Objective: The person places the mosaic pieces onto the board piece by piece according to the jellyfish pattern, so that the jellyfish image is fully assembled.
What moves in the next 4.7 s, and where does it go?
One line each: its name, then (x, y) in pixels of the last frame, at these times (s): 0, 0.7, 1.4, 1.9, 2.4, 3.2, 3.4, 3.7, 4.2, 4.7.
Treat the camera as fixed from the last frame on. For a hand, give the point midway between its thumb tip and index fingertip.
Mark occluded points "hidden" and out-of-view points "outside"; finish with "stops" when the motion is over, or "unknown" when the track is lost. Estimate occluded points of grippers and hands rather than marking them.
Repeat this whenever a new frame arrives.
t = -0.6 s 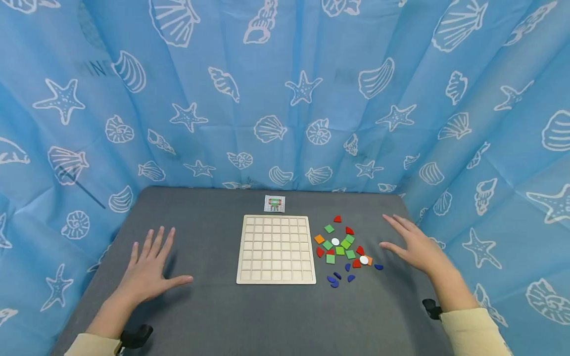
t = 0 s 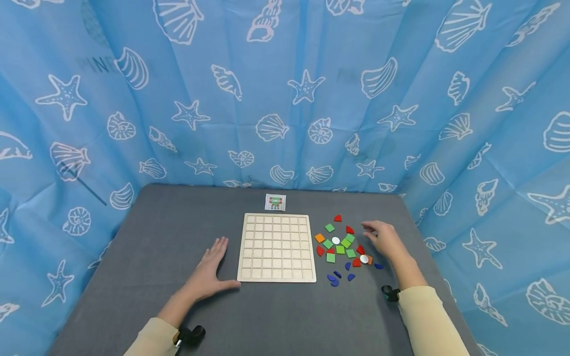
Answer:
red quarter-circle tile: (349, 229) (349, 229) (349, 228) (350, 227) (330, 223) (300, 223) (296, 225) stops
left hand: (239, 261) (252, 264) stops
right hand: (368, 229) (354, 229) (353, 230) (353, 228) (333, 224) (304, 225) (299, 227) (296, 228) (296, 226) (309, 220)

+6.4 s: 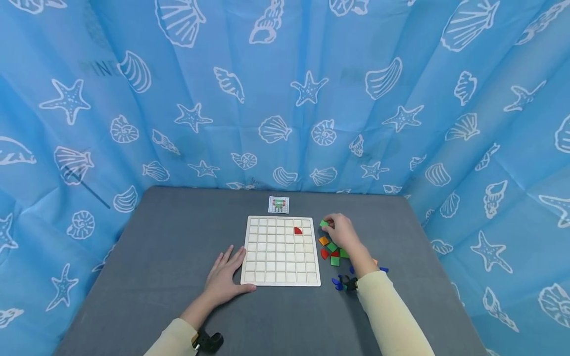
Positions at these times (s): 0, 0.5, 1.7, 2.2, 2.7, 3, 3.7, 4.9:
green square tile: (323, 224) (309, 221) (290, 230) stops
right hand: (328, 225) (313, 222) (293, 231) (293, 226) (311, 228) (331, 233) (356, 248) (355, 249)

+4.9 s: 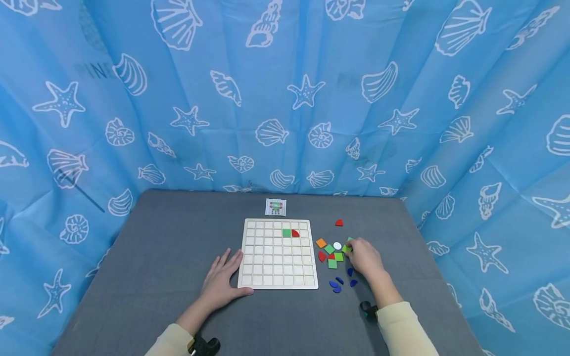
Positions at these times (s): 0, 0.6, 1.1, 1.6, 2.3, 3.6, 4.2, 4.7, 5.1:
lime green square tile: (346, 249) (332, 236) (316, 231) (301, 228) (281, 230) stops
right hand: (352, 251) (336, 238) (320, 232) (306, 231) (286, 231) (293, 233) (316, 236) (331, 235) (347, 235)

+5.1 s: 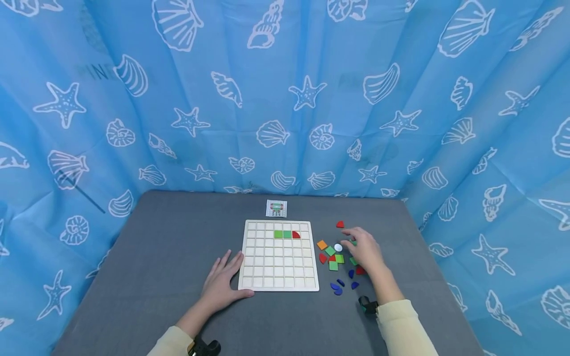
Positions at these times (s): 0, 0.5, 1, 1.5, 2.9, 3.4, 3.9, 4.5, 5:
green square tile: (352, 243) (352, 243) (352, 244) (351, 242) (318, 229) (303, 228) (286, 228) (273, 232) (269, 235)
right hand: (348, 237) (360, 246) (358, 246) (357, 245) (324, 230) (309, 229) (291, 229) (278, 233) (273, 235)

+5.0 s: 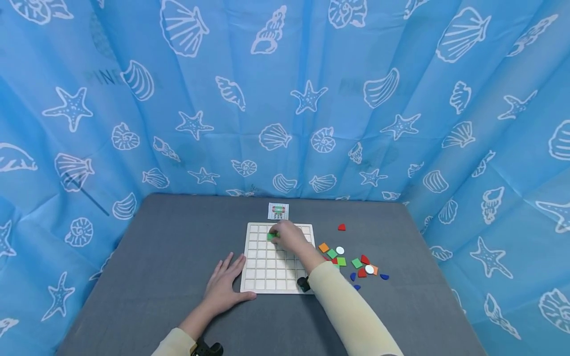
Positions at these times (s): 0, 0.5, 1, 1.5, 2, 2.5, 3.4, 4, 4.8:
red quarter-circle tile: (341, 227) (341, 227) (341, 227) (341, 227) (341, 226) (341, 228) (312, 222) (288, 225) (265, 233)
right hand: (275, 238) (281, 233) (306, 227) (327, 226) (344, 225) (346, 229) (317, 224) (292, 227) (270, 233)

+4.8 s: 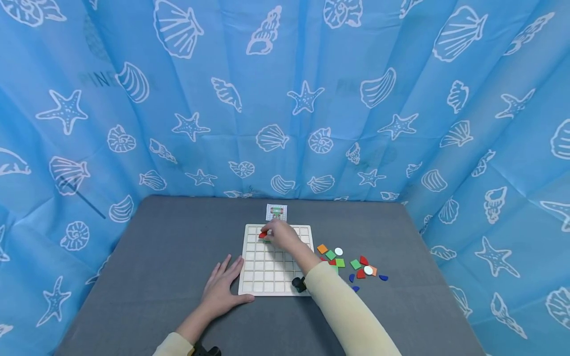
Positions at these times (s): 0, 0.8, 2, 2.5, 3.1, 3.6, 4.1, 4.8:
orange square tile: (322, 248) (322, 248) (322, 248) (322, 248) (322, 248) (322, 246) (310, 241) (298, 244)
right hand: (268, 235) (264, 240) (283, 231) (313, 234) (327, 248) (326, 248) (315, 243) (303, 245)

